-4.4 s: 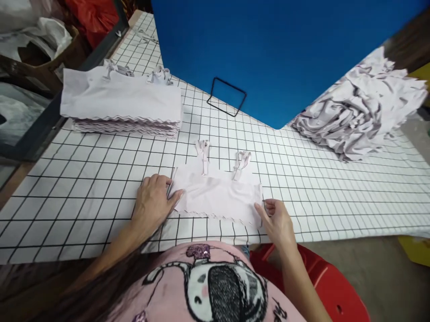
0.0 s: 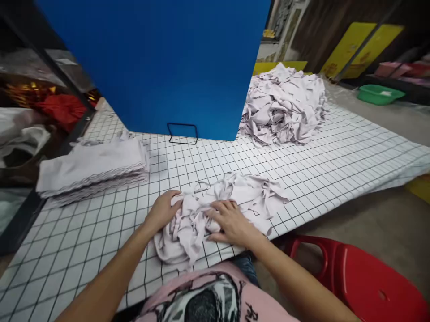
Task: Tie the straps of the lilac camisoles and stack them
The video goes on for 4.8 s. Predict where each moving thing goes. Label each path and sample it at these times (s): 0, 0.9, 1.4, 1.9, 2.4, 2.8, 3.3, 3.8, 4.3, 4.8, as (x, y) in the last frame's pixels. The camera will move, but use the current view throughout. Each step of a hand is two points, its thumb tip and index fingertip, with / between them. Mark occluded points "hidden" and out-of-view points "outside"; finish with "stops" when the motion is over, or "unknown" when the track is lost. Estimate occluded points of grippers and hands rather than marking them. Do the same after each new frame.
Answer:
lilac camisole: (181, 228) (174, 206) (162, 207) (168, 206) (162, 221) (162, 223) (162, 223) (166, 212) (172, 205) (185, 205)
bunch of lilac camisoles: (232, 206) (263, 177) stops
left hand: (185, 198)/(182, 192) (139, 198)/(137, 205) (120, 204)/(115, 204) (135, 215)/(138, 213) (123, 244)/(129, 236) (123, 242)/(115, 240) (131, 217)/(129, 221) (141, 220)/(129, 212) (151, 221)/(149, 215) (156, 227)/(154, 223)
right hand: (208, 234)/(205, 212) (233, 185)/(224, 185) (201, 200)/(206, 193) (239, 179)/(236, 172) (214, 213)/(212, 216) (199, 222)/(201, 206) (182, 203)/(183, 198) (201, 204)/(201, 188) (195, 193)/(191, 191) (217, 199)/(215, 198)

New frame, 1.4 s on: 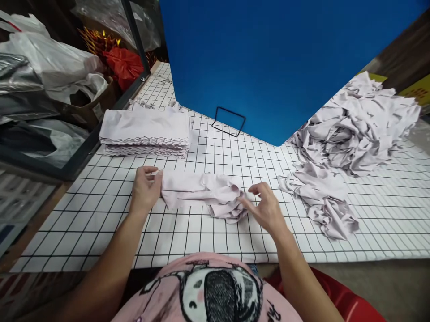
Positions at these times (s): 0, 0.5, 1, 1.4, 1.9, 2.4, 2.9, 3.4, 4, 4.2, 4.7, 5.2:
lilac camisole: (200, 190) (202, 189) (199, 203) (197, 205) (198, 204) (203, 195) (212, 191) (218, 194) (210, 204) (213, 205) (203, 207) (210, 211)
left hand: (165, 172)/(158, 170) (173, 187)/(175, 185) (163, 210)/(166, 205) (162, 209)/(155, 204) (170, 187)/(166, 190) (179, 194)/(171, 183) (186, 198)/(184, 191) (189, 205)/(187, 201) (173, 208)/(166, 211) (177, 213)/(170, 208) (164, 218)/(160, 209) (195, 209)/(191, 209)
right hand: (239, 197)/(246, 192) (282, 190)/(282, 182) (250, 214)/(246, 217) (233, 218)/(236, 203) (224, 194)/(224, 189) (238, 200)/(242, 185) (246, 190)/(240, 187) (251, 201)/(247, 198) (252, 225)/(249, 218) (263, 220)/(260, 214) (249, 225)/(254, 235) (240, 222)/(246, 229)

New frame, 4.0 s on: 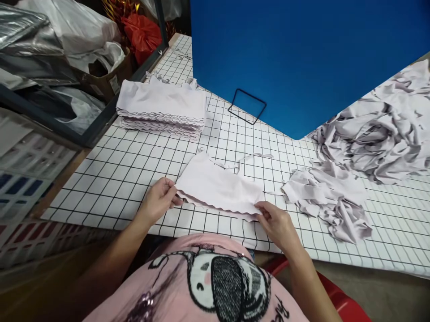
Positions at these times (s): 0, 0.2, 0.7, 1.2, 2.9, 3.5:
lilac camisole: (218, 187) (222, 188) (212, 189) (219, 193) (216, 163) (218, 188)
left hand: (183, 186)/(176, 188) (186, 191)/(180, 185) (174, 193)/(170, 186) (205, 189)/(200, 189) (184, 152)/(181, 156) (213, 180)/(216, 175)
right hand: (258, 214)/(255, 207) (271, 210)/(268, 204) (255, 213)/(259, 223) (248, 207)/(253, 216) (276, 182)/(268, 176) (266, 176)/(262, 181)

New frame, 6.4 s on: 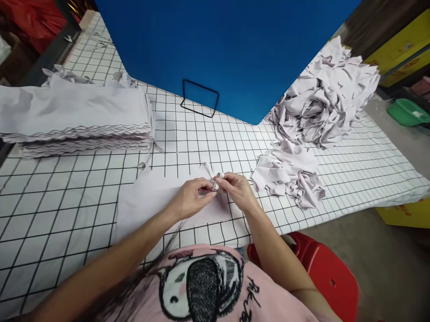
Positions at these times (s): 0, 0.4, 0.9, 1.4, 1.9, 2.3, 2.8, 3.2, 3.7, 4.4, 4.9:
left hand: (216, 192)/(217, 193) (214, 190)/(214, 196) (203, 198)/(205, 203) (196, 191)/(192, 191) (196, 189)/(195, 193) (197, 189)/(195, 193) (195, 190)/(195, 193) (195, 190)/(195, 193) (195, 190)/(196, 192) (196, 189)/(196, 193) (200, 189)/(197, 190)
right hand: (217, 178)/(217, 184) (223, 175)/(222, 179) (206, 196)/(205, 195) (209, 185)/(209, 187) (196, 185)/(196, 188) (197, 186)/(197, 189) (197, 187)/(197, 189) (198, 185)/(197, 188) (198, 186)/(197, 188) (199, 186)/(199, 188) (214, 168)/(208, 169)

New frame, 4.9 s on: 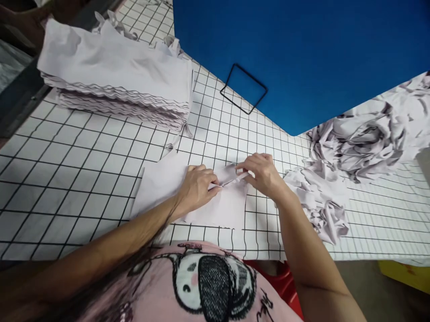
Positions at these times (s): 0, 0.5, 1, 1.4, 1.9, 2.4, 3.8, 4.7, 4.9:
lilac camisole: (191, 195) (193, 194) (197, 200) (196, 199) (192, 199) (185, 204) (183, 203) (189, 202) (190, 200)
left hand: (221, 188)/(217, 187) (225, 189)/(226, 173) (178, 173)/(185, 168) (178, 176)/(187, 168) (172, 170)/(182, 169) (169, 161)/(171, 162) (164, 157)/(170, 156) (183, 173)/(185, 175) (183, 170)/(185, 169)
right hand: (242, 171)/(235, 170) (235, 149)/(241, 149) (222, 146)/(221, 149) (184, 141)/(183, 146) (185, 149)/(180, 141) (179, 163)/(174, 162) (192, 201)/(186, 198) (184, 139)/(186, 148) (185, 135)/(183, 139)

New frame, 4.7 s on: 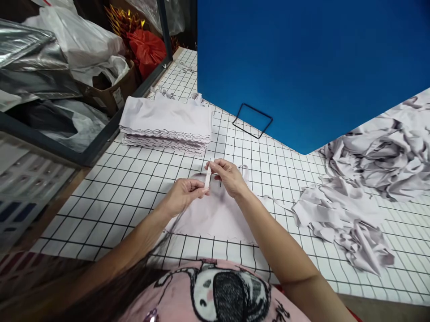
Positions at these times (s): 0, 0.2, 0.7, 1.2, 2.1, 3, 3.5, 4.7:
left hand: (209, 190)/(209, 192) (208, 187)/(209, 187) (205, 186)/(204, 190) (203, 195)/(202, 191) (204, 194)/(199, 198) (206, 195)/(202, 197) (205, 198)/(201, 197) (218, 199)/(225, 183)
right hand: (209, 162)/(210, 169) (210, 160)/(207, 162) (201, 182)/(193, 178) (207, 187)/(208, 190) (203, 191)/(204, 193) (211, 185)/(212, 192) (206, 153)/(211, 159) (316, 218)/(314, 221)

